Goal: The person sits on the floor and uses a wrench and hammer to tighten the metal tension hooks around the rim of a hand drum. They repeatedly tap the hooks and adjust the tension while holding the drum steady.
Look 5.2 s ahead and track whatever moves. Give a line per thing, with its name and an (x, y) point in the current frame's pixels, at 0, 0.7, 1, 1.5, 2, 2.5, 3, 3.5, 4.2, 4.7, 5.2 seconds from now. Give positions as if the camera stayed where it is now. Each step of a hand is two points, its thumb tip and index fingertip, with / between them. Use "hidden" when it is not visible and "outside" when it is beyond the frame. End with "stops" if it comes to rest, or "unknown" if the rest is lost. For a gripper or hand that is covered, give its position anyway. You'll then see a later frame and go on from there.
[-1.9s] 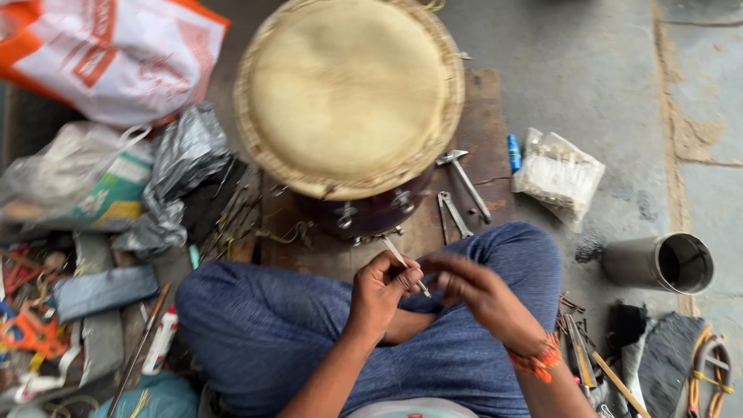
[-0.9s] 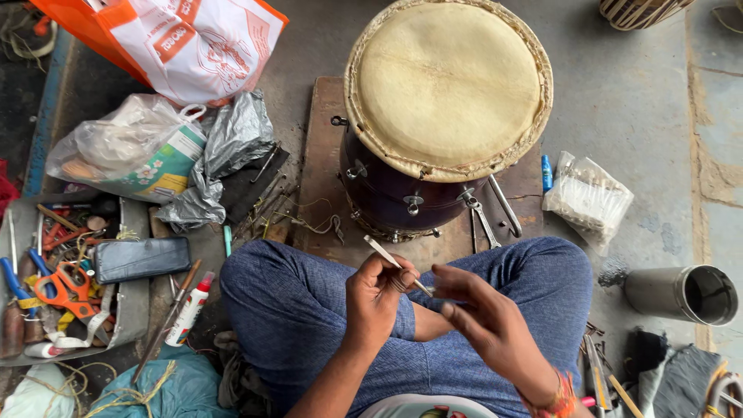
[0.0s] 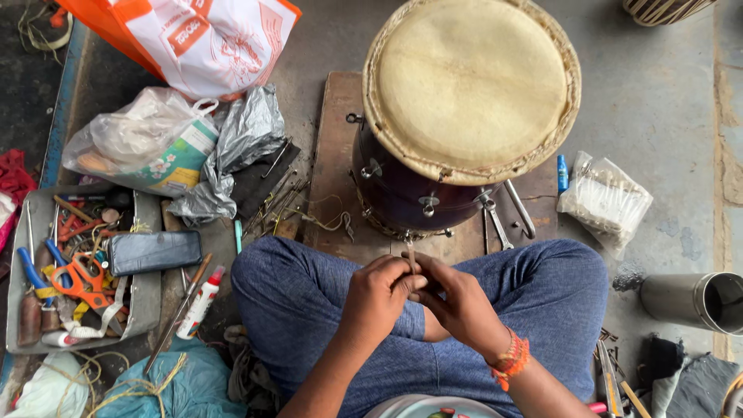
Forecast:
hand drum with maroon body and cream skin: (462, 107) (456, 105) (432, 93) (441, 80) (436, 85) (436, 84) (433, 85) (429, 85) (427, 87) stops
metal tension hook: (411, 258) (526, 188) (532, 142) (515, 186) (479, 173) (467, 174) (470, 173) (465, 173) (462, 169) (464, 167) (473, 173)
left hand: (422, 278)/(415, 271) (362, 158)/(363, 183) (372, 182)/(380, 200) (432, 187)/(412, 133) (432, 180)/(423, 148) (439, 174)/(428, 144) (438, 178)/(428, 144) (437, 174)/(428, 142) (436, 170)/(425, 138) (430, 171)/(425, 139) (435, 177)/(429, 144)
right hand: (416, 299)/(415, 260) (487, 205)/(491, 192) (498, 171)/(502, 159) (499, 194)/(506, 179) (466, 190)/(476, 178) (457, 196)/(464, 184) (458, 190)/(467, 180) (454, 193)/(465, 186) (451, 190)/(460, 179) (449, 183)/(459, 173) (466, 180)/(471, 173)

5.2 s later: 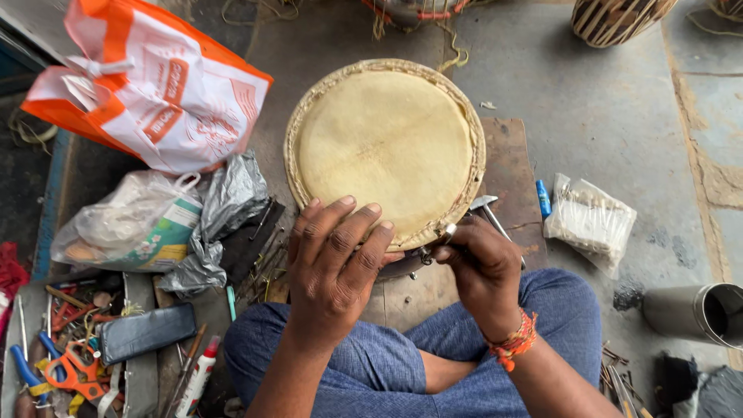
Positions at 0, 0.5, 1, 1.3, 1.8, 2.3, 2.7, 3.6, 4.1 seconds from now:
hand drum with maroon body and cream skin: (385, 163) (387, 166) (384, 163) (377, 167) (353, 176) stops
metal tension hook: (442, 238) (451, 239) (560, 294) (520, 266) (476, 274) (508, 251) (537, 241) (552, 246) (558, 245)
small steel hammer: (492, 218) (492, 218) (492, 218) (492, 218) (499, 218) (555, 211) (571, 206) (649, 268) (620, 262)
clear plastic packet of metal hooks: (591, 223) (591, 223) (591, 223) (591, 223) (591, 223) (591, 223) (593, 198) (599, 184) (599, 184)
left hand: (401, 254)/(389, 228) (401, 260)/(389, 231) (392, 249)/(384, 229) (398, 264)/(385, 239) (473, 290)/(477, 288) (502, 264)/(509, 265) (528, 250)/(528, 252) (549, 240)/(548, 244) (556, 237)/(552, 242)
right hand: (437, 245)/(440, 238) (439, 252)/(442, 239) (500, 273)/(512, 254) (527, 267)/(527, 248) (493, 237)/(510, 237) (541, 229)/(556, 225) (569, 216)/(586, 213) (624, 276)/(627, 267) (609, 275)/(611, 271)

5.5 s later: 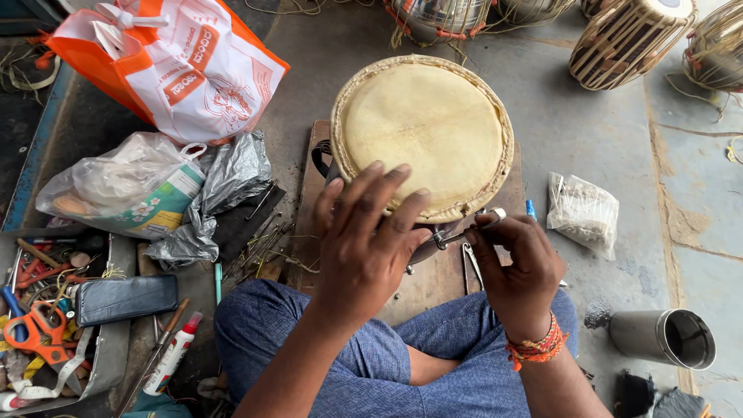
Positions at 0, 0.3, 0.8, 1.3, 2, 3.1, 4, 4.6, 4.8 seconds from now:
hand drum with maroon body and cream skin: (420, 149) (419, 150) (420, 150) (417, 150) (397, 153) (409, 151) stops
metal tension hook: (476, 225) (465, 222) stops
left hand: (428, 231)/(421, 196) (430, 224)/(434, 197) (420, 224)/(433, 196) (424, 220)/(432, 197) (433, 229)/(450, 206) (438, 231)/(448, 210) (440, 239)/(445, 208) (441, 229)/(449, 205) (443, 227)/(451, 205)
right hand: (474, 230)/(488, 227) (466, 231)/(477, 221) (455, 236)/(466, 225) (448, 240)/(457, 230) (438, 249)/(448, 233) (445, 239)/(442, 223) (439, 239)/(456, 229) (451, 238)/(450, 227) (454, 238)/(458, 237)

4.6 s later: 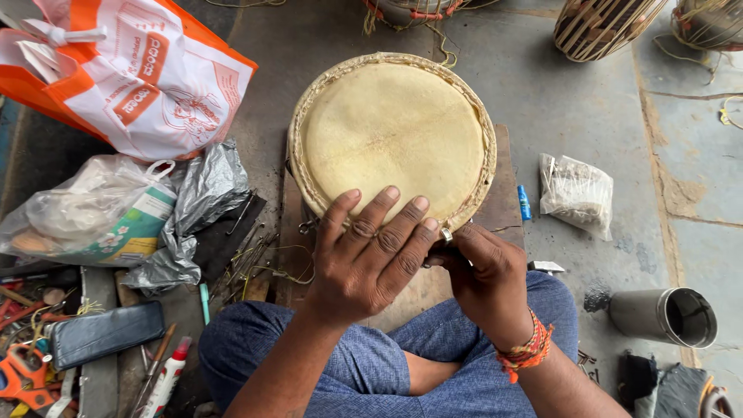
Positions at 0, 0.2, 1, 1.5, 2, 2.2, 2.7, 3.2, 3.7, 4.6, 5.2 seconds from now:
hand drum with maroon body and cream skin: (392, 153) (391, 151) (397, 168) stops
metal tension hook: (443, 238) (447, 236) (451, 250) (446, 257) stops
small metal nut: (392, 301) (392, 301) (392, 301) (395, 312) (399, 323) (419, 291) (420, 274) (422, 274) (435, 271) stops
left hand: (425, 247)/(432, 221) (427, 245)/(434, 222) (417, 248)/(438, 225) (406, 241)/(434, 227) (404, 247)/(441, 229) (409, 248)/(442, 228) (409, 242)/(438, 228) (412, 245)/(438, 226) (407, 239)/(437, 225) stops
right hand: (439, 251)/(436, 241) (442, 248)/(446, 248) (423, 252)/(425, 241) (392, 306)/(382, 295) (394, 324)/(395, 311) (411, 298)/(414, 286) (408, 272)/(420, 260) (405, 270)/(430, 248) (444, 253)/(461, 238) (471, 228)/(490, 226) (464, 229)/(477, 222)

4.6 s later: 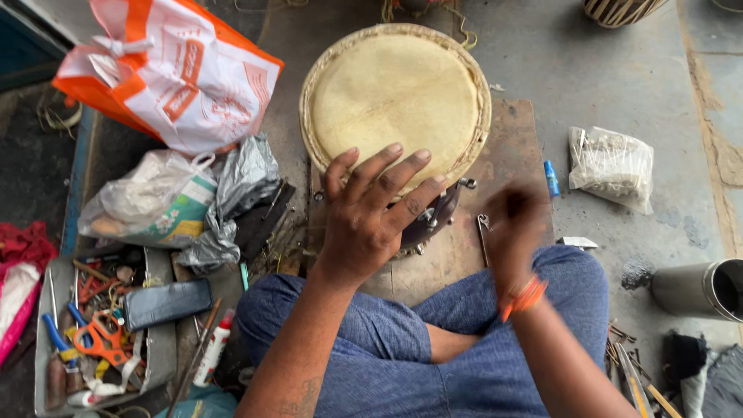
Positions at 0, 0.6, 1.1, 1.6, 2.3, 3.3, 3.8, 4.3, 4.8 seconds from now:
left hand: (414, 197)/(440, 183) (409, 195)/(438, 181) (404, 191)/(436, 180) (409, 196)/(440, 180) (418, 194)/(435, 173) (420, 194)/(446, 182) (419, 201)/(427, 162) (435, 203)/(428, 157) (359, 45)/(354, 61)
right hand: (485, 198)/(504, 194) (478, 198)/(491, 191) (474, 204)/(480, 202) (424, 228)/(444, 227) (427, 231)/(438, 221) (424, 229)/(447, 220) (434, 218)/(452, 199) (430, 209)/(444, 202) (449, 188)/(487, 121)

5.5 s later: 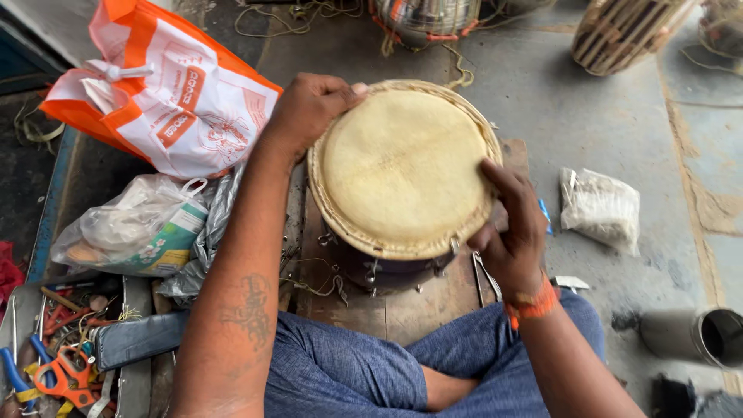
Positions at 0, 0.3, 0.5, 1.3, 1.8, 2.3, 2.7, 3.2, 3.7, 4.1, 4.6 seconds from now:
hand drum with maroon body and cream skin: (402, 180) (394, 180) (385, 183) (385, 203) (373, 242) (369, 256) (376, 254) (379, 246) (409, 234) (386, 188) (429, 180)
left hand: (363, 90)/(353, 111) (322, 124)/(311, 142) (302, 141)/(301, 147) (295, 216)/(285, 156) (272, 248)/(276, 187) (266, 260)/(273, 198) (266, 257)/(275, 196) (271, 253)/(277, 190) (309, 254)/(301, 192) (329, 213)/(298, 164) (443, 271)/(386, 220)
right hand: (471, 237)/(492, 163) (492, 172)/(473, 121) (501, 163)/(508, 124) (463, 204)/(481, 133) (498, 260)/(486, 199) (488, 257)/(476, 220) (495, 269)/(485, 219) (492, 274)/(490, 229) (483, 292)/(512, 218) (468, 147)/(445, 100) (498, 97)/(456, 100)

